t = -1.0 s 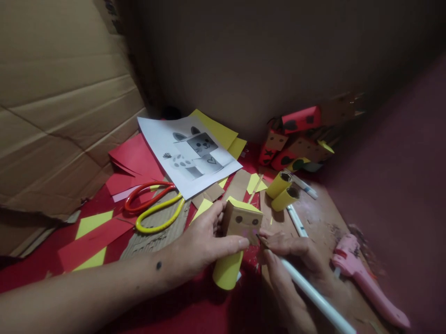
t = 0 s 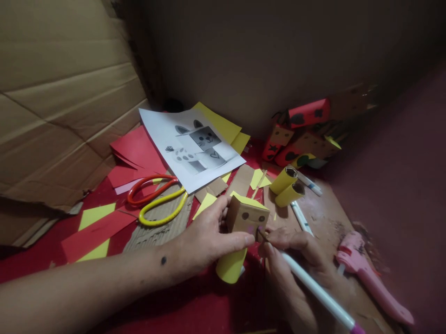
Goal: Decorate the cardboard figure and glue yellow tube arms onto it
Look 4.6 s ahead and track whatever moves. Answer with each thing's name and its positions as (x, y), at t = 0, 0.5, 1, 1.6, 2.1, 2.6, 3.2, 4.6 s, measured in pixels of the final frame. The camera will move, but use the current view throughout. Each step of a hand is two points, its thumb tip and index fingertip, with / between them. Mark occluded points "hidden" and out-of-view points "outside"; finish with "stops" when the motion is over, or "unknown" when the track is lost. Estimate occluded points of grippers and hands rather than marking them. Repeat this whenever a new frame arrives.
white dual-tip marker with pink end: (315, 288) (348, 242) (314, 233) (351, 273) (319, 274) stops
right hand: (266, 244)/(267, 250) (301, 234)/(296, 233) (318, 226)/(319, 183) (313, 254)/(281, 243) (285, 244)/(274, 239) (286, 239)/(271, 235) (282, 239)/(268, 240) (281, 240)/(270, 242)

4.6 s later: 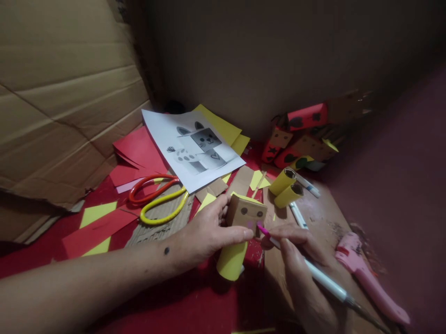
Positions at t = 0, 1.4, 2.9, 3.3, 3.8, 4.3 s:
white dual-tip marker with pink end: (317, 274) (318, 273) (325, 264) (307, 224) (326, 221) (333, 250)
right hand: (280, 239)/(270, 240) (281, 237)/(272, 243) (289, 234)/(293, 228) (308, 232)/(311, 199) (320, 214)/(326, 208) (308, 227)/(302, 227)

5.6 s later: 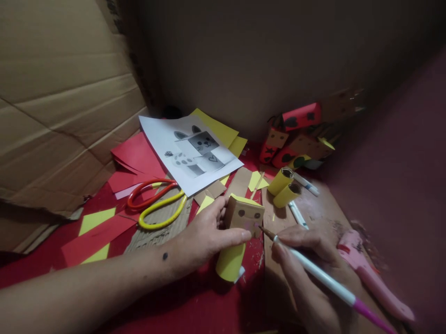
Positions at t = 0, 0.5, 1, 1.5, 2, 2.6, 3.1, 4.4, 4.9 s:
cardboard figure with yellow tube body: (238, 238) (237, 237) (237, 237) (237, 237) (238, 236) (245, 238) (247, 234) (246, 228) (248, 232)
white dual-tip marker with pink end: (320, 275) (320, 272) (330, 275) (319, 272) (331, 270) (293, 238) (315, 241) (359, 248) (349, 267)
left hand: (255, 232)/(248, 204) (255, 233)/(249, 203) (255, 233)/(248, 207) (256, 232)/(249, 206) (257, 232)/(247, 205) (255, 233)/(258, 200) (254, 224)/(250, 205) (253, 222)/(254, 203) (256, 224)/(256, 204)
right hand: (277, 243)/(281, 248) (278, 240)/(280, 246) (282, 240)/(288, 247) (276, 240)/(279, 247) (292, 231)/(289, 230) (264, 232)/(268, 214) (293, 220)/(286, 209) (382, 257)/(342, 214) (339, 266)/(320, 249)

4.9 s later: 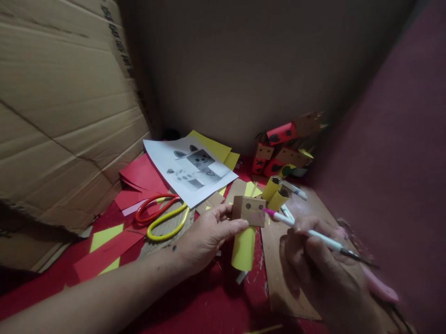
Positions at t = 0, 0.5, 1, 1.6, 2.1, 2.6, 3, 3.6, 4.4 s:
white dual-tip marker with pink end: (317, 238) (303, 255) (297, 264) (295, 268) (294, 266) (295, 265) (292, 263) (293, 265) (296, 265)
left hand: (253, 223)/(252, 208) (255, 225)/(252, 211) (256, 228)/(252, 212) (256, 231)/(251, 212) (257, 232)/(253, 213) (256, 232)/(250, 213) (256, 232)/(249, 216) stops
right hand: (311, 238)/(298, 229) (273, 234)/(267, 232) (263, 238)/(268, 240) (261, 242)/(267, 244) (262, 239)/(267, 243) (263, 239)/(267, 240) (261, 238)/(265, 238) (259, 238)/(263, 243) (263, 239)/(265, 242)

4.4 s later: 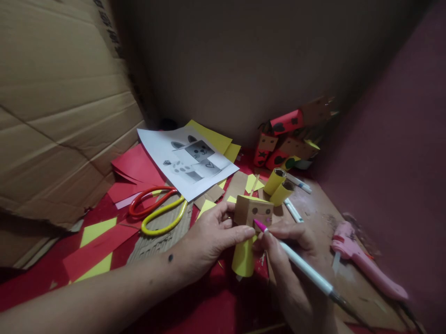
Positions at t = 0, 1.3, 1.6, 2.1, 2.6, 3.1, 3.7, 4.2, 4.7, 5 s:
white dual-tip marker with pink end: (303, 265) (302, 267) (301, 266) (305, 277) (302, 273) stops
right hand: (266, 235)/(268, 239) (266, 237)/(269, 243) (265, 237)/(267, 242) (267, 243)/(271, 253) (267, 242)/(270, 246) (267, 241)/(271, 244) (267, 241)/(270, 247) (268, 239)/(273, 246) (265, 240)/(270, 248) (268, 240)/(274, 245)

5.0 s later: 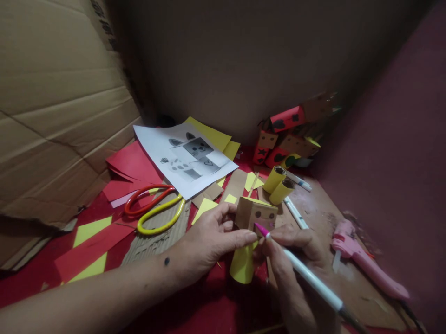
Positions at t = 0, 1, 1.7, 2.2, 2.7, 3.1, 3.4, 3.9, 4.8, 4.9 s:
white dual-tip marker with pink end: (307, 274) (312, 275) (308, 276) (308, 272) (315, 275) (316, 276) (316, 276) (310, 272) (322, 273) (326, 275)
left hand: (261, 233)/(252, 216) (261, 235)/(251, 217) (262, 235)/(252, 217) (261, 235)/(252, 216) (259, 232)/(254, 217) (251, 216)/(254, 217) (257, 227)/(258, 216) (258, 234)/(255, 216) stops
right hand: (268, 239)/(274, 245) (271, 240)/(276, 247) (268, 239)/(275, 250) (269, 239)/(274, 246) (277, 239)/(281, 246) (276, 240)/(282, 246) (278, 239)/(282, 244) (271, 242)/(273, 245) (277, 240)/(283, 247) (281, 240)/(286, 246)

